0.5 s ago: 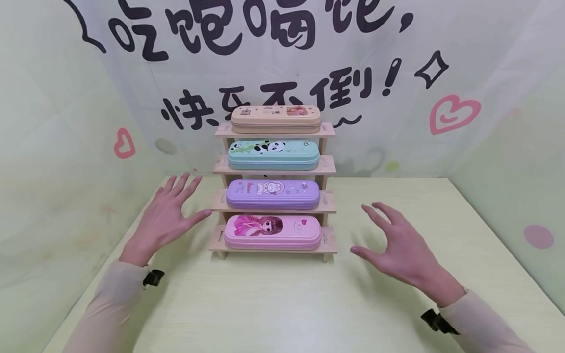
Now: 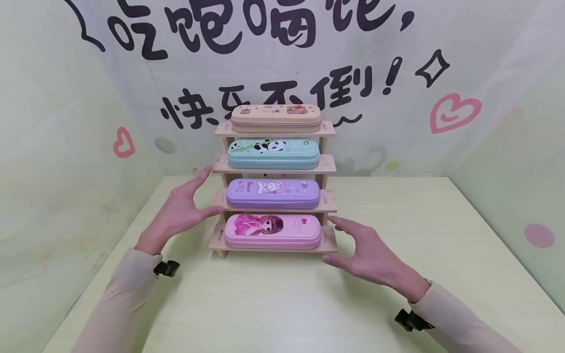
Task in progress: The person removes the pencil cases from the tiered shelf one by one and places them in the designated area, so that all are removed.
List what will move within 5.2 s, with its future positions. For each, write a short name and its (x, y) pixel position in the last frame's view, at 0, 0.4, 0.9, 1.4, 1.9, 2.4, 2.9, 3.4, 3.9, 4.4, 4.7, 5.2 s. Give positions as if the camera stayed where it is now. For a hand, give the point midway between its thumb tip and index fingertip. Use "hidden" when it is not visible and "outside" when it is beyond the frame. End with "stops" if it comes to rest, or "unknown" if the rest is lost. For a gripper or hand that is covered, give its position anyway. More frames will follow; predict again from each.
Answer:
pink pencil case with girl print: (273, 230) (273, 230) (273, 230) (272, 231) (275, 235) (276, 235) (277, 236) (284, 239) (303, 241) (332, 241) (348, 242) (375, 237)
right hand: (328, 237) (314, 235) (311, 233) (304, 233) (307, 237) (307, 237) (307, 237) (314, 239) (334, 241) (363, 242) (381, 241) (411, 239)

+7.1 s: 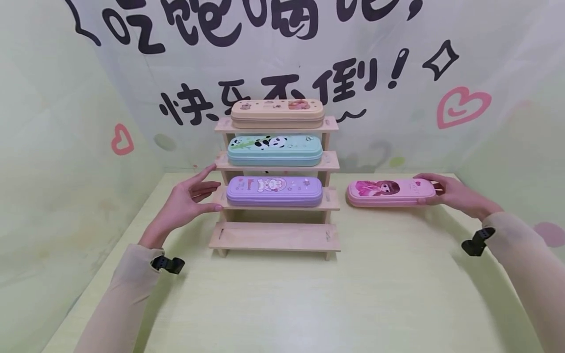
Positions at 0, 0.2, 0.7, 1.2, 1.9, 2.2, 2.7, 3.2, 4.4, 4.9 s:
right hand: (420, 190) (418, 190) (418, 188) (417, 189) (416, 189) (418, 187) (424, 186) (417, 197) (328, 203) (313, 193)

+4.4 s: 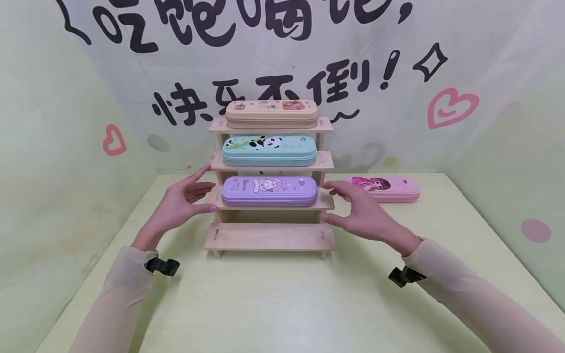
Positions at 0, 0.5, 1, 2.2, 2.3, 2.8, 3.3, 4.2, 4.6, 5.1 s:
purple pencil case with cartoon print: (269, 190) (269, 190) (270, 191) (274, 194) (274, 194) (275, 195) (276, 194) (278, 194) (278, 197) (285, 197)
right hand: (323, 202) (308, 192) (302, 189) (305, 194) (305, 194) (307, 195) (308, 194) (309, 192) (311, 194) (319, 195)

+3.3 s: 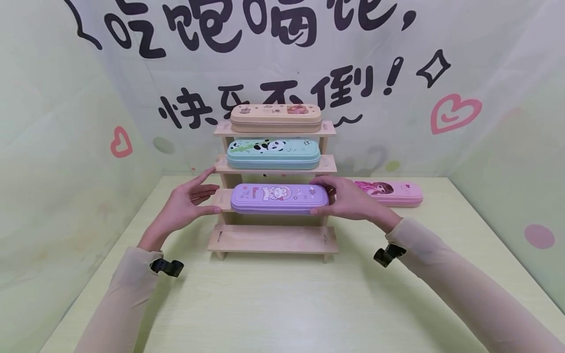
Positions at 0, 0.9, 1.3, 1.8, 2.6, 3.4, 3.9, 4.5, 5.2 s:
purple pencil case with cartoon print: (280, 198) (281, 198) (282, 200) (289, 201) (315, 202) (358, 210) (387, 212) (409, 218) (406, 220)
right hand: (312, 198) (313, 196) (314, 198) (323, 200) (351, 203) (398, 213) (429, 217) (451, 224) (442, 220)

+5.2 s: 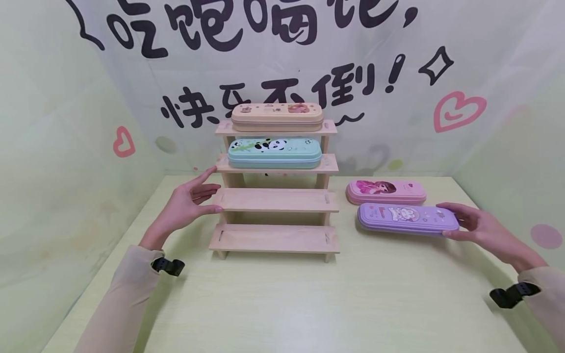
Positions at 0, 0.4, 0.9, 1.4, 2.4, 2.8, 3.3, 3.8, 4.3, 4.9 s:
purple pencil case with cartoon print: (408, 219) (401, 217) (397, 214) (396, 212) (394, 209) (395, 210) (383, 209) stops
right hand: (445, 219) (438, 216) (433, 216) (431, 214) (431, 213) (431, 214) (431, 212) (408, 203) (369, 188) (334, 166)

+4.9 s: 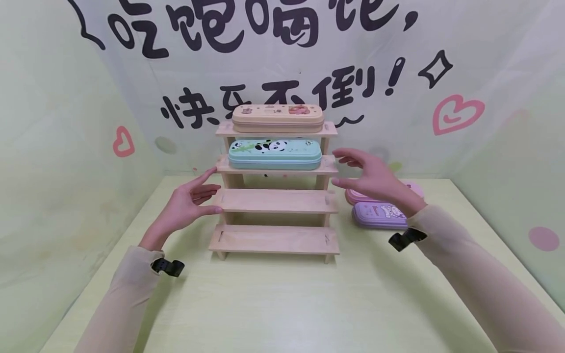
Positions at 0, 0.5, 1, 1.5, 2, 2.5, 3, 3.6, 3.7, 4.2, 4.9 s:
mint pencil case with panda print: (275, 154) (275, 154) (275, 154) (273, 154) (280, 158) (283, 158) (283, 159) (284, 159) (285, 159) (290, 164) (301, 176)
right hand: (335, 168) (317, 156) (314, 153) (304, 153) (311, 155) (314, 156) (315, 156) (316, 157) (318, 157) (326, 162) (339, 174)

